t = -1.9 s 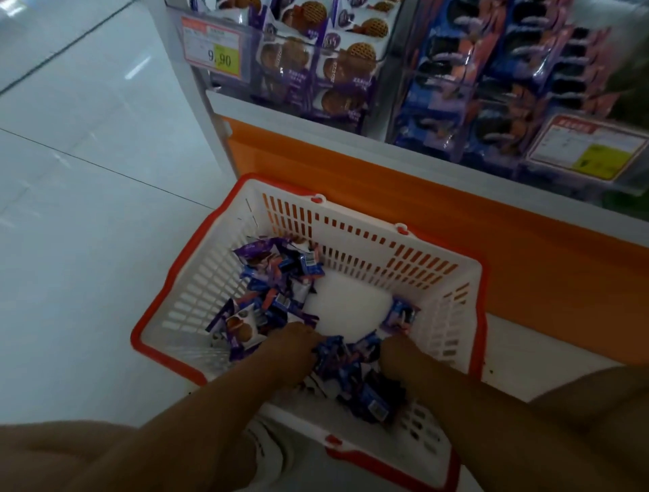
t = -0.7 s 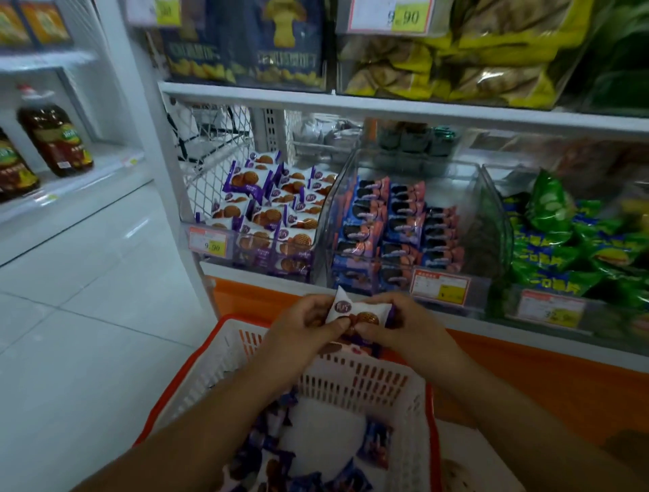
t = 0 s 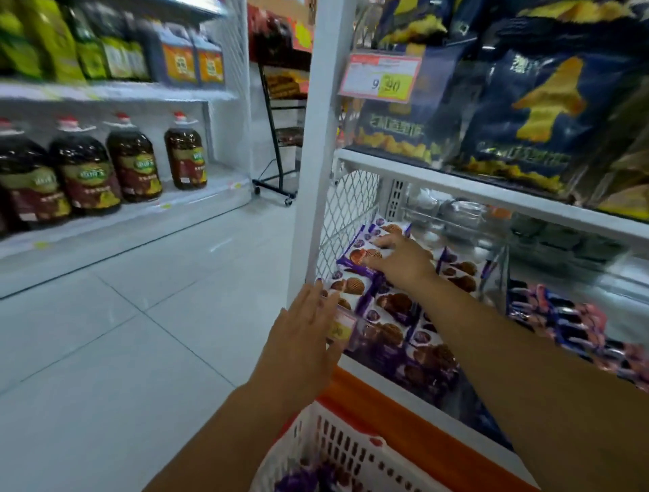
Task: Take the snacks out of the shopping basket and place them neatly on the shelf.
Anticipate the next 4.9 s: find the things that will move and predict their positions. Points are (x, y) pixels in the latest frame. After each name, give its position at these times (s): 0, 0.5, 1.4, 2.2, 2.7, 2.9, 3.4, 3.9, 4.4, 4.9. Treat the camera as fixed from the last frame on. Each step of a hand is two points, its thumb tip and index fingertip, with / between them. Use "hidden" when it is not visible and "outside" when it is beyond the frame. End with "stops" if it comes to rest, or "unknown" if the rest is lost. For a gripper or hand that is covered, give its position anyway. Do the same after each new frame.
blue and pink cookie packet: hidden hidden hidden outside outside outside (592, 388) stops
left hand: (349, 333)/(340, 284) (344, 340)/(342, 290) outside outside outside outside/(542, 463) (514, 437)/(517, 361) outside/(493, 438) outside outside
right hand: (362, 254)/(372, 240) (354, 265)/(358, 262) outside outside outside outside (594, 392)/(589, 369) (639, 423)/(634, 398) outside outside

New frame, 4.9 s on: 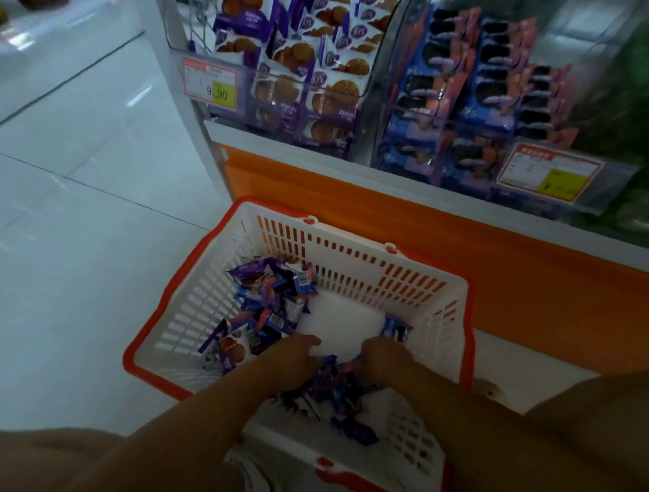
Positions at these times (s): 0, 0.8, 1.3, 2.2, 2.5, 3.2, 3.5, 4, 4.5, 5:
blue and pink cookie packet: hidden (379, 276) (443, 186) (481, 126) stops
blue and pink cookie packet: hidden hidden hidden hidden (366, 370) (364, 364) (357, 305) (381, 292) (459, 201) (589, 22)
left hand: (322, 354)/(317, 336) (369, 277)/(373, 265) (436, 187)/(437, 159) (354, 189)/(363, 139) (317, 345)/(325, 318) (311, 360)/(316, 334) (352, 324)/(349, 308) (376, 291)/(377, 274) (441, 202)/(447, 176) (404, 62)/outside
right hand: (355, 370)/(363, 370) (385, 278)/(389, 255) (473, 183)/(479, 159) (567, 40)/(580, 8) (372, 331)/(364, 314) (362, 371)/(369, 349) (338, 306)/(352, 290) (402, 277)/(392, 271) (461, 214)/(465, 168) (582, 21)/(605, 11)

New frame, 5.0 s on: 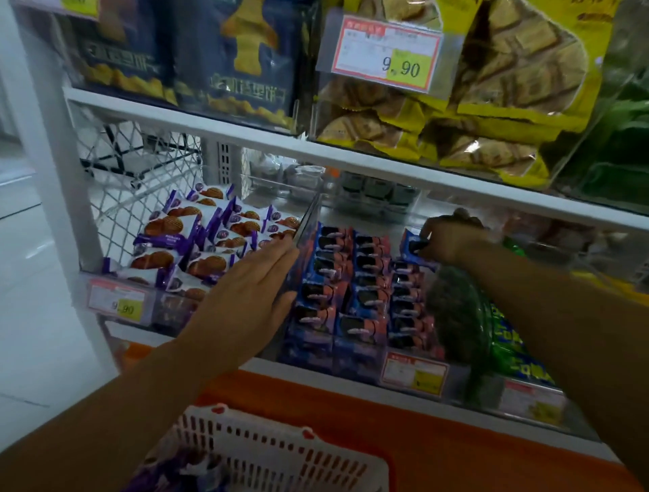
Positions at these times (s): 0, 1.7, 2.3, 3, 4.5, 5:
blue and pink cookie packet: (418, 248) (406, 254) stops
blue and pink cookie packet: hidden hidden outside (288, 483) hidden (408, 271)
left hand: (294, 290)/(292, 245) outside outside outside/(279, 479) (251, 375)/(253, 328) outside
right hand: (414, 246)/(426, 239) outside outside outside/(289, 451) (387, 274)/(385, 250) outside

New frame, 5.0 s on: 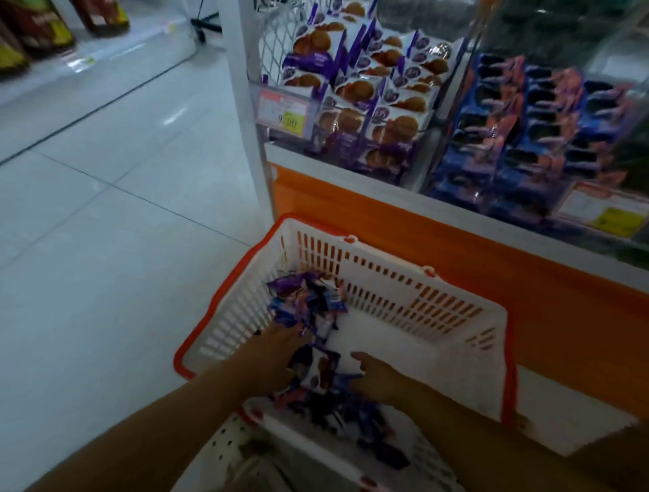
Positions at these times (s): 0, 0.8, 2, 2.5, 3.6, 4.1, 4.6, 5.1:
white and purple cookie packet: (320, 369) (367, 322) (361, 73) (297, 66) hidden (296, 70) stops
blue and pink cookie packet: hidden hidden hidden hidden hidden (378, 340) (419, 310) (419, 300)
left hand: (300, 370)/(310, 330) (355, 327)/(358, 310) (317, 71)/(324, 59) (290, 119)/(284, 70) (315, 389)/(324, 365) (365, 360)/(359, 339) (409, 311)/(407, 302) (415, 297)/(416, 295)
right hand: (344, 383)/(352, 351) (366, 316)/(363, 304) (366, 74)/(370, 47) (294, 60)/(304, 48) (359, 416)/(372, 399) (387, 331)/(384, 334) (434, 315)/(429, 306) (431, 308)/(428, 294)

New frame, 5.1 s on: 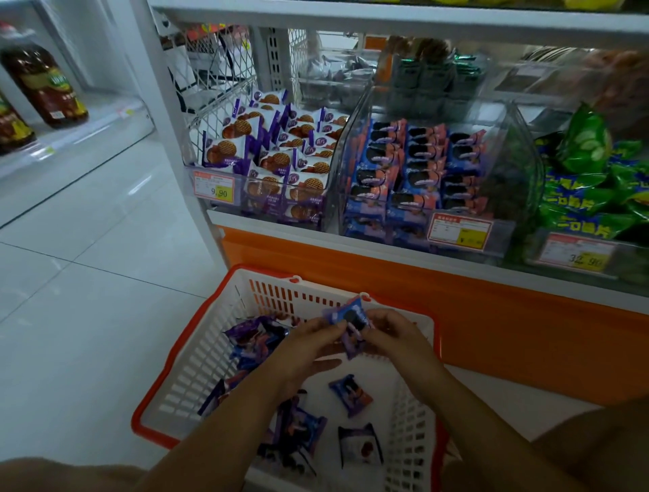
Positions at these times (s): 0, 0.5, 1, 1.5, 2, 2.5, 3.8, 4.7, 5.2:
blue and pink cookie packet: (351, 324) (373, 306) (480, 136) (467, 168) stops
blue and pink cookie packet: (351, 395) (351, 395) (351, 395) (351, 395) (351, 395) (351, 395) (325, 391) (367, 310) (423, 227)
left hand: (345, 321)/(349, 319) (356, 293)/(360, 287) (358, 174)/(347, 132) (346, 173)/(342, 142) (344, 235)/(347, 205) (286, 401)/(294, 387) (299, 379)/(298, 370) (355, 318)/(357, 309) (412, 231)/(418, 210)
right hand: (360, 329)/(357, 317) (374, 309)/(374, 292) (484, 145)/(490, 128) (468, 172)/(467, 156) (410, 179)/(405, 171) (349, 392)/(363, 372) (324, 400)/(333, 393) (372, 322)/(368, 306) (432, 221)/(429, 204)

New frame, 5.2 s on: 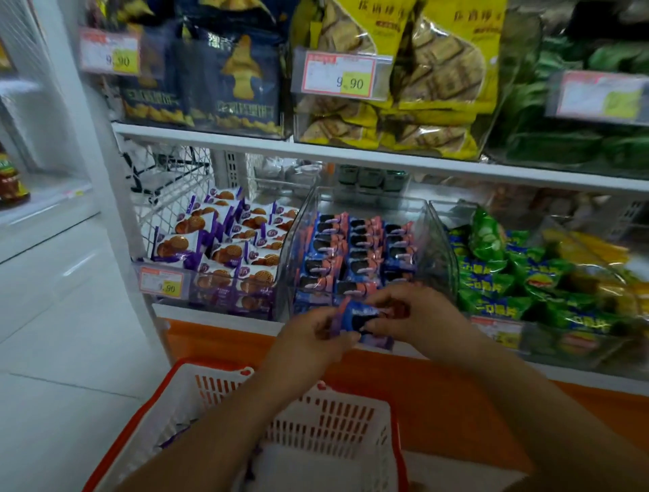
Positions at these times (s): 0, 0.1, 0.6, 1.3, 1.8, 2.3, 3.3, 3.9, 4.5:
blue and pink cookie packet: (363, 318) (386, 257) (400, 265) (403, 265) (403, 265) (403, 265) (403, 265) hidden hidden
white and purple cookie packet: outside outside outside outside outside (276, 470) (256, 432) (249, 193) (253, 202)
left hand: (354, 322)/(358, 301) (345, 290)/(346, 256) (316, 318)/(317, 282) outside/(261, 466) outside (260, 442)/(273, 467) (250, 436)/(254, 411) (186, 267)/(177, 238) (178, 271)/(178, 243)
right hand: (371, 312)/(367, 296) (391, 264)/(389, 247) (399, 266)/(396, 252) outside/(310, 484) outside (270, 486)/(267, 464) (267, 421)/(267, 390) (250, 190)/(257, 179) (253, 202)/(264, 189)

